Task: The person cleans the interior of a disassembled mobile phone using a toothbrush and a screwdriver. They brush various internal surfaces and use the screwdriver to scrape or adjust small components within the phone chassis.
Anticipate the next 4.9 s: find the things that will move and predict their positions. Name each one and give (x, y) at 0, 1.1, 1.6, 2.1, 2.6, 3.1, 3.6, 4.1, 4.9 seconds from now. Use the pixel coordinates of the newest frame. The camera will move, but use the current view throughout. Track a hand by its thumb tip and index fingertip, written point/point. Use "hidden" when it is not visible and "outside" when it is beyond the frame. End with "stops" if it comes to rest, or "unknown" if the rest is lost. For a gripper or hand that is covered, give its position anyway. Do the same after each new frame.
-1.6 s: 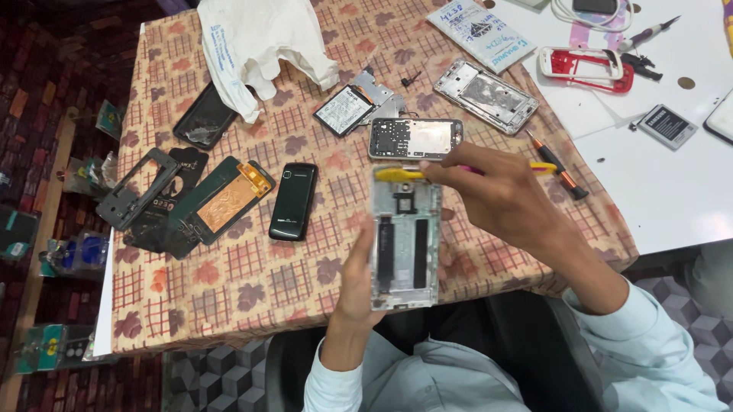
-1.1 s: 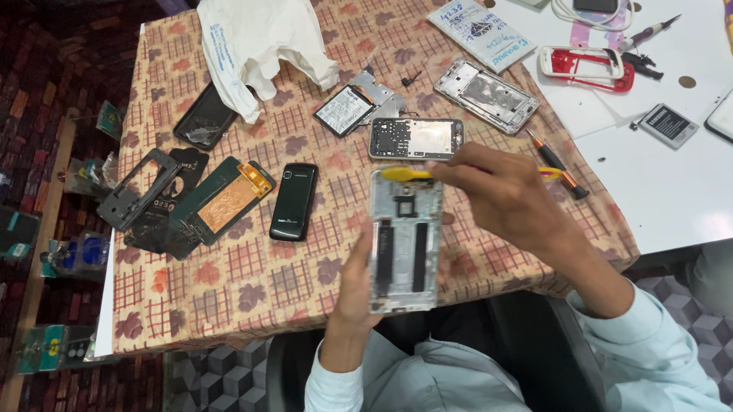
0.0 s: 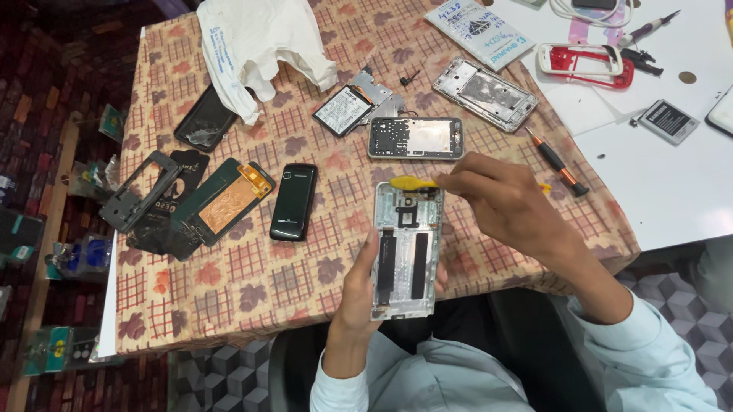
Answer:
silver phone chassis with two black strips: (405, 251) (368, 238) (353, 230) (341, 229) (369, 226) (360, 230) (352, 232) (345, 232) (376, 242)
yellow and pink toothbrush: (471, 184) (454, 264) (418, 283) (420, 300) (393, 270) (434, 241) (439, 269) (462, 261) (498, 199)
left hand: (372, 230)/(433, 237) (326, 238)/(371, 209) (302, 236)/(348, 185) (297, 236)/(349, 193) (328, 232)/(376, 195) (325, 235)/(355, 196) (316, 231)/(340, 194) (312, 231)/(320, 194) (374, 254)/(308, 210)
right hand: (472, 187)/(442, 181) (456, 271)/(437, 259) (429, 299)/(396, 275) (420, 318)/(400, 293) (397, 285)/(380, 261) (430, 253)/(418, 228) (436, 284)/(419, 262) (457, 269)/(440, 254) (425, 283)/(411, 235)

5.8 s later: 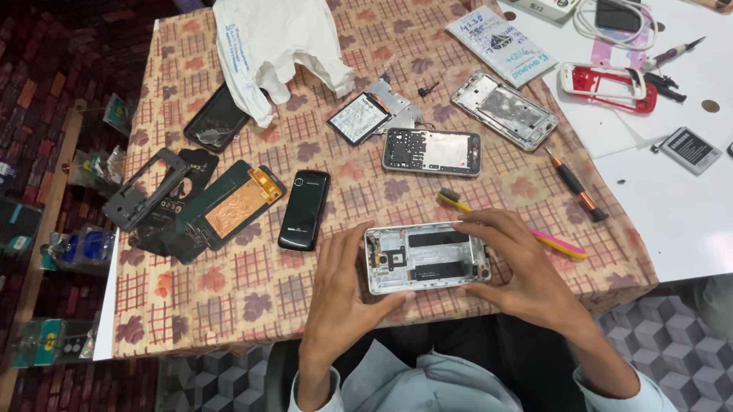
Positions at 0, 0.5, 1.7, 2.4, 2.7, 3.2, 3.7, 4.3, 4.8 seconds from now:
black and orange screwdriver: (575, 187) (575, 187) (591, 263) (573, 225) (548, 194) (523, 190) (523, 193) (522, 196) (510, 198)
left hand: (405, 297)/(365, 222) (404, 286)/(369, 223) (399, 286)/(376, 222) stops
right hand: (467, 294)/(458, 229) (472, 275)/(461, 214) (591, 267)/(633, 246) (556, 241)/(616, 205) (540, 200)/(598, 181) (519, 202)/(569, 184) (517, 207)/(565, 188) (509, 209)/(511, 196) (500, 210)/(497, 202)

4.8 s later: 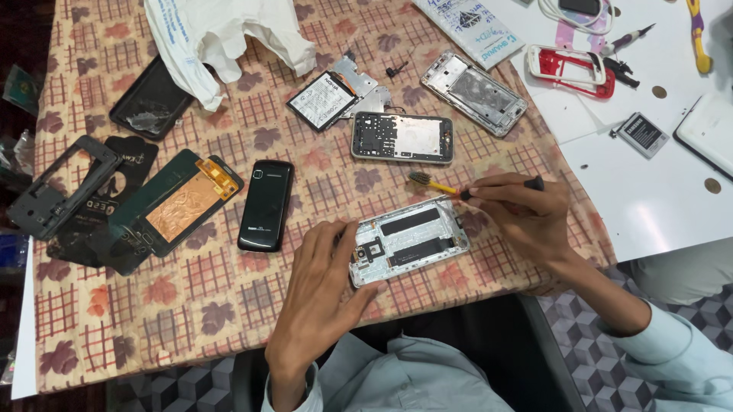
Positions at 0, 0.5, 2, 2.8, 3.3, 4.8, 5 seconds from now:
black and orange screwdriver: (493, 190) (507, 187) (505, 189) (531, 195) (539, 222) (484, 206) (486, 209)
right hand: (479, 200)/(477, 193) (493, 197)/(490, 186) (495, 198)/(490, 188) (514, 210)/(573, 155) (542, 232)/(582, 228) (465, 212)/(458, 201) (466, 215)/(457, 207)

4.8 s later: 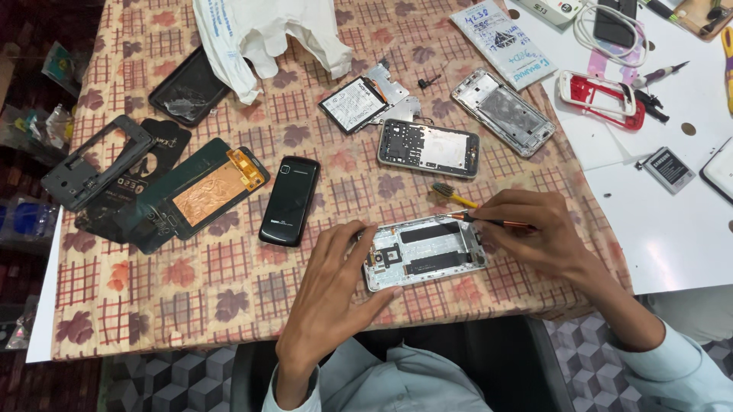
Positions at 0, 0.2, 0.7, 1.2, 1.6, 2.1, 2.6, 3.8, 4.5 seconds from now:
black and orange screwdriver: (502, 222) (503, 225) (490, 228) (492, 222) (490, 226) (471, 235) (456, 238) (439, 242) (478, 240)
left hand: (392, 293)/(371, 228) (393, 293)/(370, 227) (392, 294)/(370, 229) (391, 291)/(369, 228) (391, 292)/(370, 229) (390, 293)/(368, 228) (391, 294)/(367, 228) (389, 297)/(354, 204) (394, 297)/(359, 206)
right hand: (483, 225)/(476, 214) (483, 229)/(474, 220) (476, 237)/(467, 221) (480, 230)/(471, 216) (480, 233)/(471, 220) (455, 244)/(448, 228) (440, 250)/(431, 234) (423, 257)/(418, 239) (461, 251)/(455, 230)

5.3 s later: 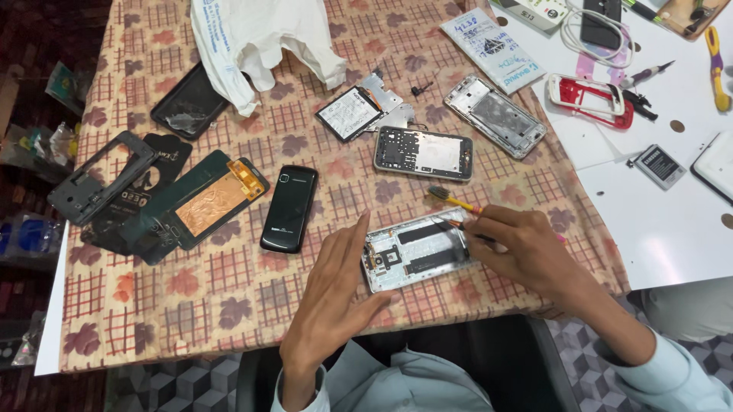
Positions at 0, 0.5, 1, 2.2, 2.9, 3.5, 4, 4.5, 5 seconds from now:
silver phone chassis with two black strips: (421, 248) (421, 248) (421, 248) (421, 248) (409, 267) (469, 374) (388, 274) (391, 259) (387, 256)
yellow and pink toothbrush: (497, 217) (497, 217) (497, 217) (497, 217) (497, 217) (502, 207) (484, 245) (424, 237) (474, 219)
black and orange screwdriver: (488, 236) (468, 237) (483, 235) (480, 213) (537, 199) (543, 201) stops
left hand: (398, 296)/(364, 212) (393, 295)/(363, 214) (393, 296)/(371, 216) (391, 295)/(357, 212) (407, 328)/(361, 239) outside/(372, 365) (387, 317)/(315, 230) (392, 306)/(317, 217) (380, 305)/(309, 222)
right hand: (474, 244)/(470, 227) (455, 245)/(449, 230) (466, 237)/(466, 224) (454, 221)/(448, 209) (525, 205)/(527, 183) (529, 221)/(524, 205) (505, 255)/(497, 236) (453, 249)/(442, 235) (498, 234)/(487, 225)

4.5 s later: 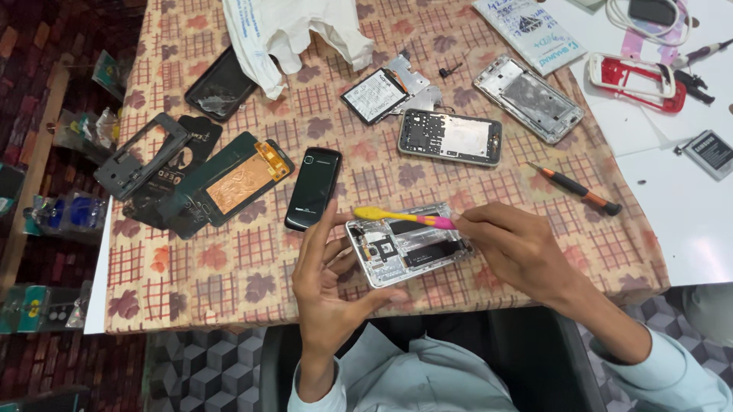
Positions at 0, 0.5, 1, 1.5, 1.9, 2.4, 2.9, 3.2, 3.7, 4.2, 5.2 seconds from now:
silver phone chassis with two black strips: (409, 245) (405, 242) (414, 231) (417, 235) (418, 232) (423, 227) stops
yellow and pink toothbrush: (442, 223) (496, 206) (476, 264) (444, 261) (454, 260) (644, 199) (494, 260) (535, 242) (514, 265) (502, 269) (485, 294)
left hand: (408, 290)/(336, 201) (396, 289)/(328, 206) (387, 282)/(364, 222) (377, 287)/(368, 224) (381, 285)/(368, 221) (400, 283)/(372, 216) (406, 278)/(370, 213) (404, 278)/(369, 214) (404, 278)/(370, 213) (406, 278)/(369, 212) (407, 282)/(369, 217)
right hand: (474, 237)/(462, 222) (523, 224)/(511, 214) (512, 272)/(493, 260) (488, 279)/(466, 259) (503, 269)/(472, 255) (656, 221)/(652, 199) (518, 277)/(512, 264) (555, 263)/(548, 249) (543, 276)/(535, 267) (529, 280)/(520, 271) (509, 309)/(502, 295)

